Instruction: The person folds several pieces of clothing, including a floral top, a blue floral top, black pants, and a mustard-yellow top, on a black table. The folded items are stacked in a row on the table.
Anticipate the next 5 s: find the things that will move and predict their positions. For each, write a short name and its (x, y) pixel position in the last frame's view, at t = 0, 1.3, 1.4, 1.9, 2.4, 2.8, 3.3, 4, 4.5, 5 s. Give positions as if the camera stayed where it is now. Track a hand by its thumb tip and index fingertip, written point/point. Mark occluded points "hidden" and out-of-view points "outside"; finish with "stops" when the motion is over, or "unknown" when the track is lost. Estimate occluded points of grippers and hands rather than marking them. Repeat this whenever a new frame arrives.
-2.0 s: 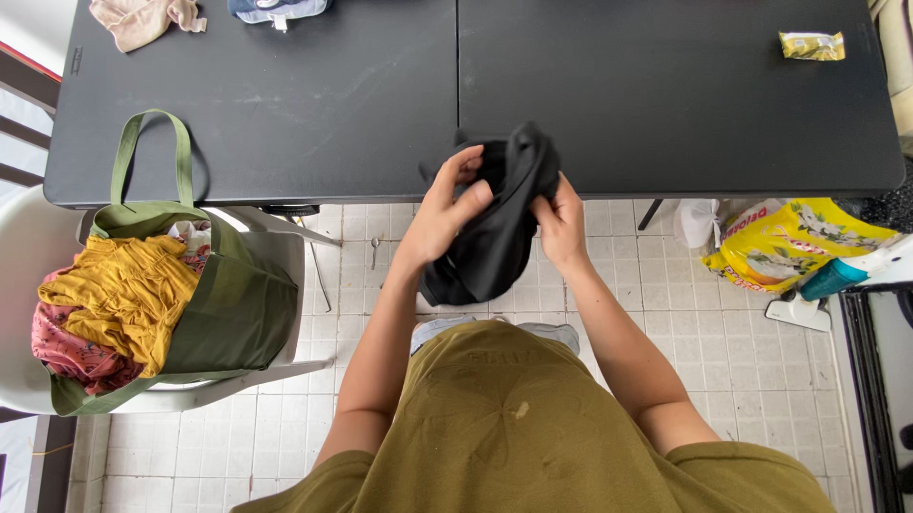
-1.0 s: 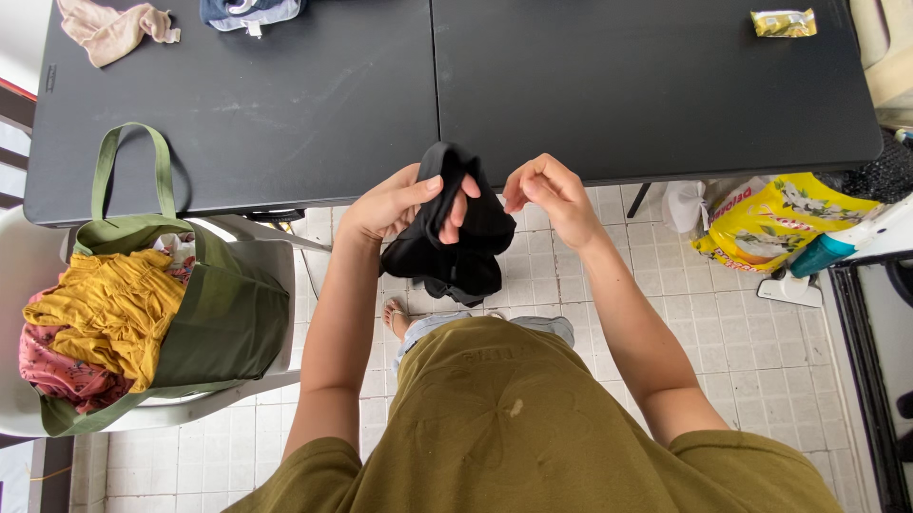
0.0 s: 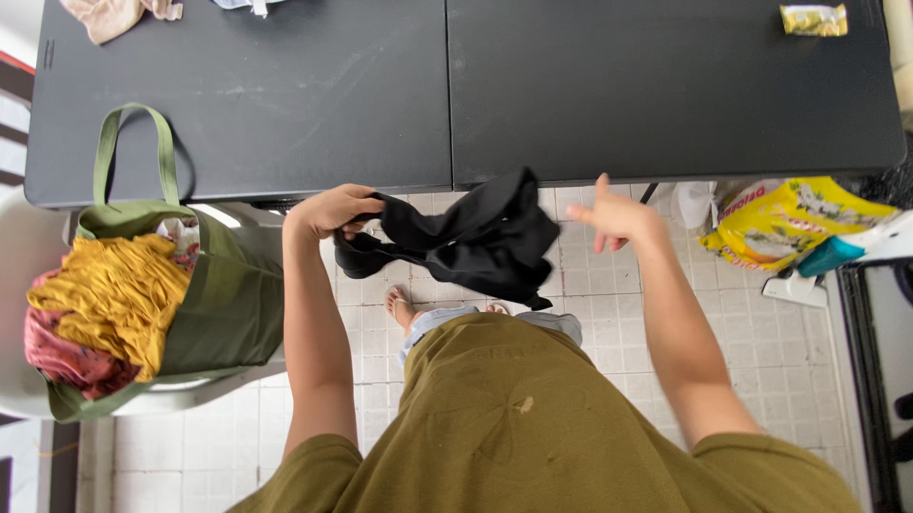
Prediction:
black pants: (471, 245) (518, 268) (514, 269) (510, 241) (507, 249) (497, 213) (486, 235) (491, 197) (488, 213) (492, 221)
left hand: (390, 206)/(387, 219) (513, 258)/(497, 224) (517, 266)/(513, 217) (519, 336)/(518, 328) (488, 306)/(477, 267) (413, 180)/(394, 163) (380, 196)/(388, 195) (372, 198)/(382, 125) (393, 176)/(387, 154) (419, 164)/(427, 176)
right hand: (571, 212)/(612, 182) (531, 230)/(538, 233) (533, 246)/(539, 246) (536, 167)/(542, 175) (528, 196)/(535, 193) (584, 163)/(603, 146) (601, 226)/(580, 222) (578, 148)/(622, 146) (588, 147)/(586, 153) (555, 185)/(590, 156)

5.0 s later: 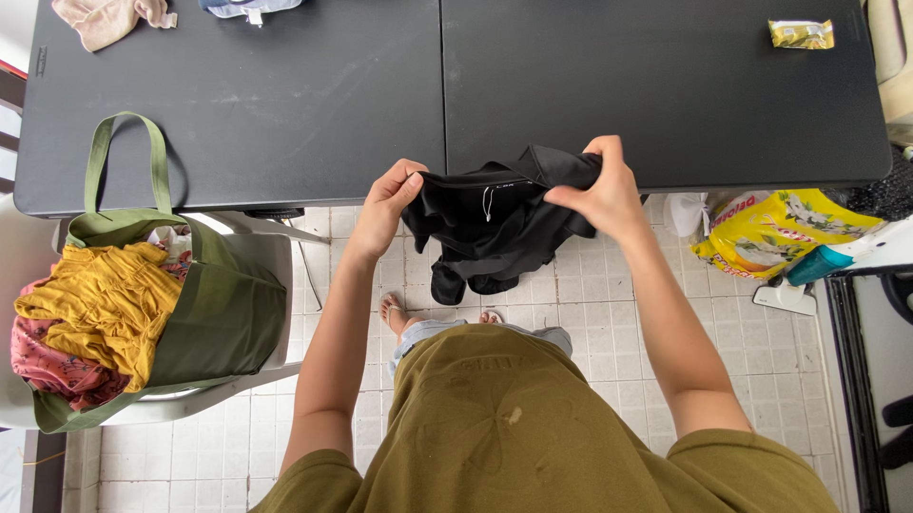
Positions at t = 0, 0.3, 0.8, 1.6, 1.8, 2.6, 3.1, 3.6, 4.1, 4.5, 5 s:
black pants: (492, 228) (479, 224) (496, 215) (461, 225) (460, 229) (468, 272) (455, 226) (476, 209) (491, 214) (513, 218) (502, 199)
left hand: (420, 172)/(427, 184) (403, 162)/(412, 177) (403, 159)/(411, 171) (423, 207)/(413, 130) (423, 219)/(436, 150) (471, 234)/(436, 238) (358, 208)/(326, 198) (331, 178)/(312, 192) (439, 211)/(434, 192) (464, 219)/(457, 197) (456, 190)/(451, 186)
right hand: (555, 192)/(590, 162) (592, 173)/(597, 155) (600, 189)/(594, 175) (484, 278)/(488, 256) (466, 270)/(449, 234) (481, 246)/(478, 227) (592, 197)/(612, 176) (609, 184)/(627, 168) (609, 127)/(623, 121) (605, 133)/(620, 126) (636, 108)/(652, 98)

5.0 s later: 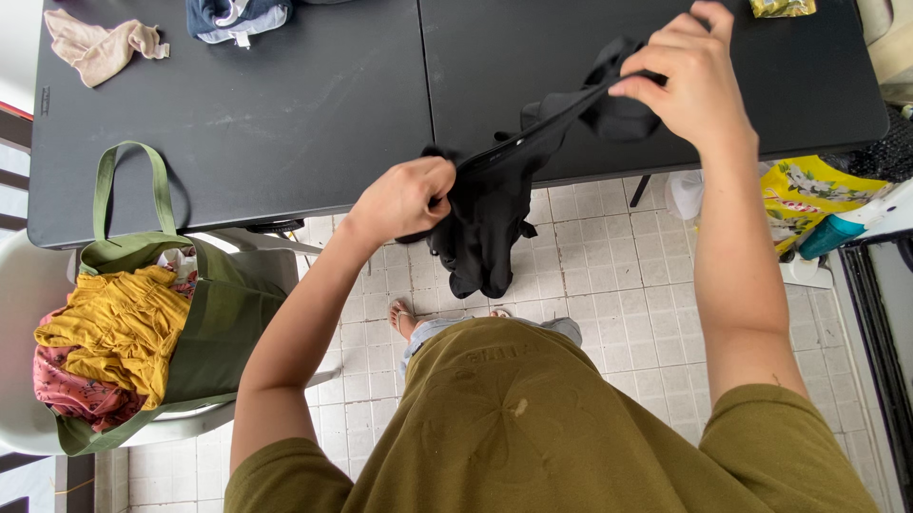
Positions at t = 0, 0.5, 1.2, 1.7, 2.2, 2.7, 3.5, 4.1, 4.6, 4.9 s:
black pants: (492, 197) (516, 168) (534, 219) (508, 196) (471, 241) (478, 232) (485, 242) (520, 270) (496, 254) (475, 234)
left hand: (446, 192)/(441, 188) (368, 179)/(437, 187) (474, 245)/(468, 246) (421, 183)/(417, 152) (445, 221)/(465, 200) (444, 210)/(465, 197) (456, 224)/(484, 215) (538, 260)/(568, 266) (492, 225)/(526, 228) (464, 197)/(497, 198)
right hand: (616, 97)/(631, 86) (567, 181)/(540, 183) (611, 167)/(594, 155) (624, 135)/(609, 131) (525, 152)/(519, 147) (536, 208)/(538, 171) (544, 254)/(546, 258) (513, 242)/(502, 237) (556, 268)/(559, 267) (555, 197)/(563, 191)

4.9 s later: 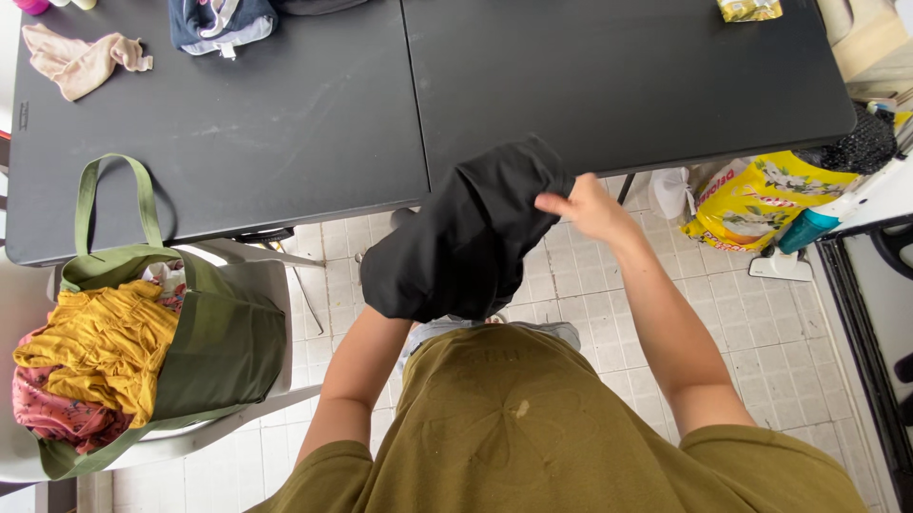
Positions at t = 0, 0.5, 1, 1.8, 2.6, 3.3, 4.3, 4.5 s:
black pants: (464, 235) (531, 210) (475, 200) (465, 240) (478, 230) (429, 242) (510, 233) (565, 211)
left hand: (452, 198)/(485, 199) (406, 220)/(427, 212) (356, 174)/(355, 160) (455, 180)/(457, 188) (481, 208)/(467, 153) (473, 216)/(441, 168) (538, 205)/(516, 166) (539, 128)/(514, 108)
right hand: (542, 197)/(550, 192) (631, 89)/(626, 102) (582, 155)/(576, 131) (492, 180)/(486, 177) (485, 184)/(489, 167) (429, 298)/(428, 281) (539, 265)/(539, 261) (634, 224)/(638, 235)

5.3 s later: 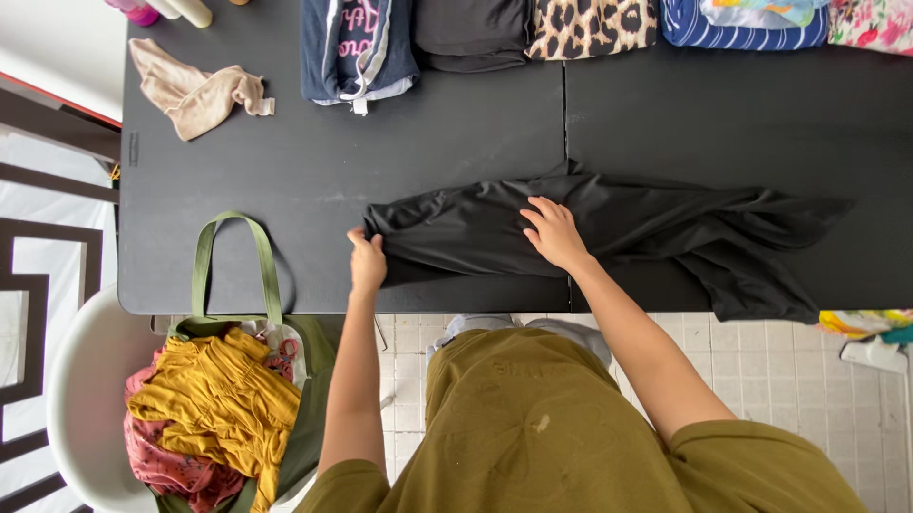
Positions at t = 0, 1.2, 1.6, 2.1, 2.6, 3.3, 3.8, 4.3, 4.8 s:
black pants: (585, 228) (515, 247) (606, 220) (542, 239) (537, 245) (541, 246) (524, 256) (522, 241) (484, 259)
left hand: (379, 232)/(361, 225) (698, 209)/(688, 190) (649, 153)/(625, 141) (725, 285)/(737, 239) (631, 255)/(630, 222) (626, 222)/(618, 188) (670, 268)/(662, 235) (543, 222)/(577, 222) (416, 261)/(419, 256)
right hand: (526, 229)/(523, 209) (749, 262)/(743, 252) (814, 230)/(815, 219) (814, 224)/(766, 216) (760, 219)/(764, 211) (771, 206)/(779, 199) (748, 236)/(745, 231) (670, 226)/(660, 181) (443, 279)/(435, 269)

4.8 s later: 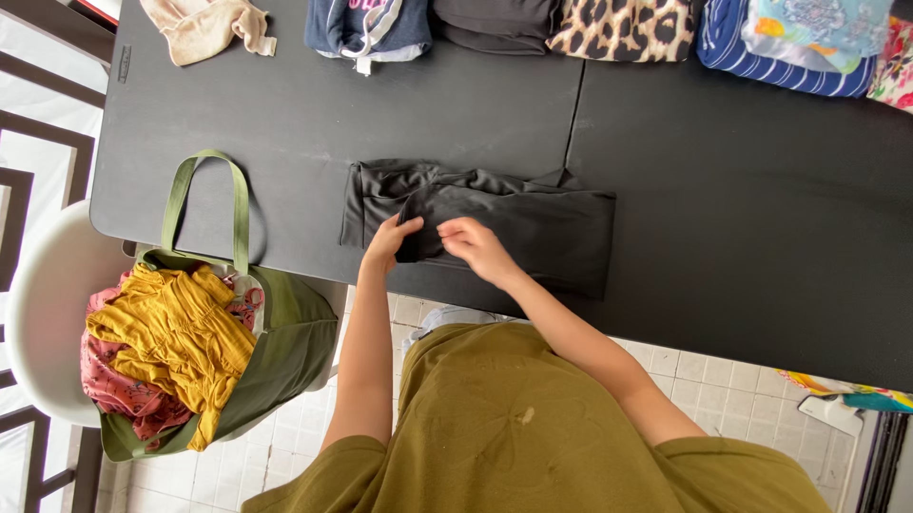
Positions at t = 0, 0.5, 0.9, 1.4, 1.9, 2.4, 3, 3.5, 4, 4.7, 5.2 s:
black pants: (492, 228) (478, 222) (482, 215) (470, 211) (466, 210) (468, 225) (461, 226) (464, 232) (454, 241) (470, 242) (528, 1)
left hand: (421, 219)/(424, 214) (424, 204)/(405, 173) (446, 218)/(428, 181) (539, 212)/(543, 180) (514, 187)/(522, 172) (519, 201)/(516, 191) (556, 307)/(552, 250) (524, 274)/(524, 270) (407, 262)/(387, 262) (429, 220)/(413, 236) outside
right hand: (448, 242)/(441, 230) (450, 237)/(448, 205) (532, 214)/(550, 181) (555, 187)/(567, 153) (558, 194)/(556, 160) (541, 213)/(544, 204) (588, 217)/(555, 206) (573, 202)/(555, 196) (414, 189)/(425, 178) (509, 237)/(518, 239) outside

